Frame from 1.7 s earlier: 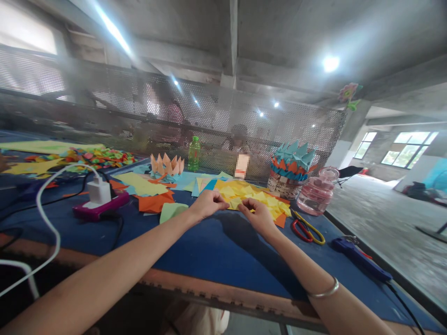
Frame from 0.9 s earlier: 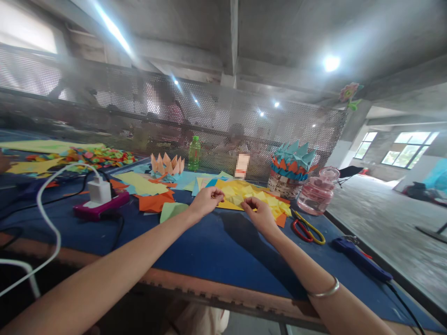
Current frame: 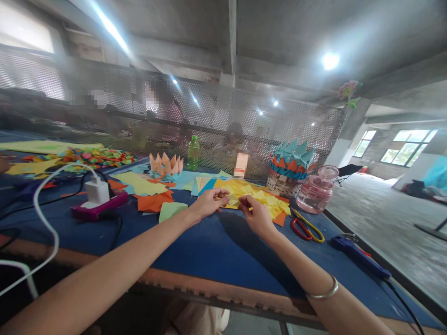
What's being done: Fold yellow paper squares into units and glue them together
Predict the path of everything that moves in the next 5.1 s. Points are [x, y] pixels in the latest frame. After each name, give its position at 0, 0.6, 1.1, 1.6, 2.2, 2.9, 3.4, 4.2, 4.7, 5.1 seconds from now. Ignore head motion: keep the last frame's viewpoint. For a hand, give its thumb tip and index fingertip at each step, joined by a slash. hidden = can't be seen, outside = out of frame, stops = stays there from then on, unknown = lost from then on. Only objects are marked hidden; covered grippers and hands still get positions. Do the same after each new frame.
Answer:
blue hot glue gun: [350, 248] [350, 248] [350, 248] [350, 248] [350, 248] [350, 248] [349, 244] [376, 234] [348, 223] [342, 222]
folded yellow paper unit: [244, 205] [241, 203] [239, 203] [239, 204] [241, 204] [258, 198] hidden hidden hidden hidden
right hand: [236, 203]/[237, 202] [242, 208]/[237, 202] [240, 209]/[236, 202] [240, 208]/[235, 202] [239, 208]/[237, 201] [251, 198]/[252, 194] [349, 250]/[357, 251] [372, 239]/[379, 231] [343, 233]/[356, 220] [333, 231]/[345, 218]

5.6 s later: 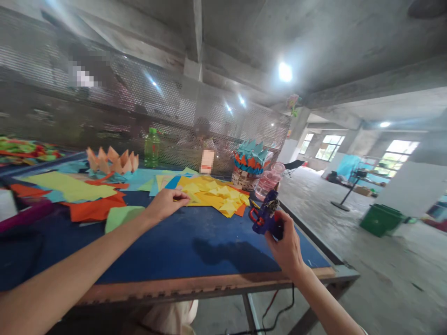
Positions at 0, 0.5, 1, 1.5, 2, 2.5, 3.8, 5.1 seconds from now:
blue hot glue gun: [267, 217] [221, 189] [218, 203] [218, 205] [219, 205] [219, 206] [221, 204] [209, 239]
folded yellow paper unit: [184, 197] [183, 197] [183, 199] [184, 200] [185, 199] [185, 198] [180, 195] [175, 188]
left hand: [192, 200]/[190, 201] [190, 196]/[190, 192] [188, 197]/[187, 200] [190, 197]/[190, 200] [191, 196]/[191, 200] [191, 196]/[192, 200] [187, 192]/[189, 195] [184, 185]/[181, 187]
right hand: [267, 229]/[273, 213] [212, 198]/[212, 202] [212, 214]/[214, 217] [212, 214]/[215, 218] [212, 214]/[217, 219] [212, 214]/[218, 218] [214, 211]/[221, 217] [216, 247]/[215, 231]

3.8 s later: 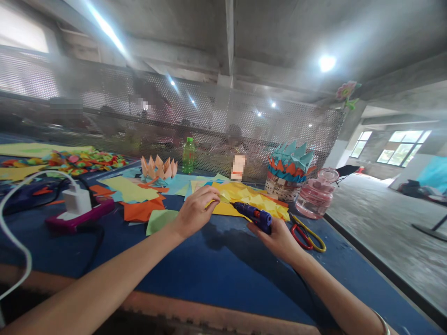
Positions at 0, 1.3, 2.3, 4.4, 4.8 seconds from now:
blue hot glue gun: [257, 217] [243, 257] stops
folded yellow paper unit: [212, 202] [206, 193] [204, 195] [220, 206] [218, 204]
folded yellow paper unit: hidden hidden [225, 192] [253, 209] [260, 208]
left hand: [218, 199]/[221, 203] [215, 190]/[212, 193] [213, 191]/[212, 188] [224, 207]/[224, 209] [223, 203]/[224, 207]
right hand: [249, 224]/[257, 232] [252, 271]/[249, 249] [222, 195]/[223, 190] [250, 209]/[251, 216] [258, 207]/[255, 209]

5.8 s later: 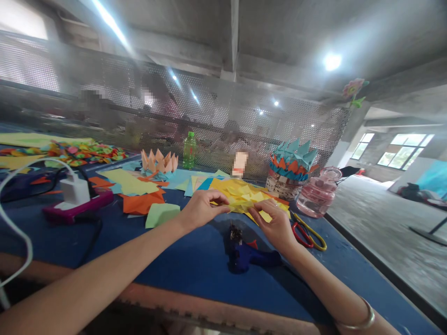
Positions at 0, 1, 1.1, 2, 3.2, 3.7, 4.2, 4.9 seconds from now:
folded yellow paper unit: [221, 205] [222, 207] [222, 207] [221, 205] [228, 212] stops
folded yellow paper unit: [250, 208] [248, 212] [248, 212] [249, 216] [247, 217] stops
left hand: [230, 208]/[228, 205] [228, 208]/[225, 210] [228, 208]/[225, 210] [227, 208]/[224, 211] [238, 217]/[228, 222] [240, 214]/[231, 220] stops
right hand: [249, 208]/[251, 215] [247, 212]/[249, 220] [246, 212]/[248, 221] [244, 216]/[249, 220] [240, 219]/[242, 221] [245, 212]/[245, 216] [246, 213]/[248, 219] [244, 215]/[247, 222]

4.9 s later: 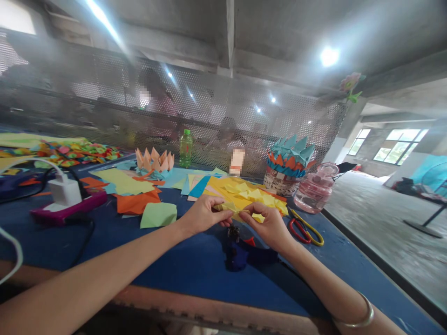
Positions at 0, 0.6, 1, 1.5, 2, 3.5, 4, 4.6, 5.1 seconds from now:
blue hot glue gun: [240, 253] [240, 253] [240, 253] [240, 253] [240, 253] [245, 246] [260, 201] [256, 205] [254, 209]
folded yellow paper unit: [224, 208] [225, 211] [225, 209] [225, 209] [227, 215] [213, 197] [209, 197] [210, 202] [212, 202]
folded yellow paper unit: [241, 214] [243, 216] [242, 215] [242, 214] [241, 220] [223, 197] [218, 197] [221, 203] [222, 203]
left hand: [238, 215]/[231, 218] [237, 217]/[228, 221] [235, 216]/[224, 219] [233, 215]/[222, 218] [239, 228]/[242, 210] [225, 204]/[221, 205] [220, 203]/[219, 205] [218, 211]/[221, 209] [224, 210]/[224, 207]
right hand: [241, 212]/[243, 219] [237, 217]/[244, 226] [236, 218]/[242, 226] [237, 218]/[244, 227] [235, 222]/[239, 229] [261, 253]/[249, 238] [263, 211]/[257, 216] [256, 216]/[252, 220] [249, 220]/[254, 225]

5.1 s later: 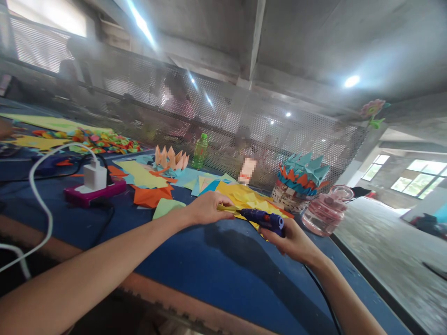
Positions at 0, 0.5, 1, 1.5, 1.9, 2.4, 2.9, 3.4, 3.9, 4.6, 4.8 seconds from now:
blue hot glue gun: [265, 221] [266, 220] [266, 219] [267, 219] [266, 220] [242, 257] stops
folded yellow paper unit: [223, 207] [223, 206] [223, 205] [222, 203] [220, 199] [219, 197] [222, 204] [222, 204] [226, 209] [229, 213] [230, 214]
folded yellow paper unit: [233, 209] [233, 208] [233, 207] [232, 205] [231, 200] [230, 198] [233, 206] [233, 206] [236, 212] [238, 217] [239, 218]
folded yellow paper unit: hidden hidden hidden hidden hidden hidden [271, 222] [268, 221] [258, 216] [253, 220] [252, 220]
left hand: [234, 216]/[234, 213] [234, 214]/[236, 209] [235, 212]/[235, 208] [233, 211]/[234, 205] [231, 205]/[231, 201] [231, 205]/[228, 201] [235, 215]/[233, 211] [236, 216]/[235, 210] [237, 222]/[236, 217] [240, 227]/[229, 224] [240, 228]/[231, 225]

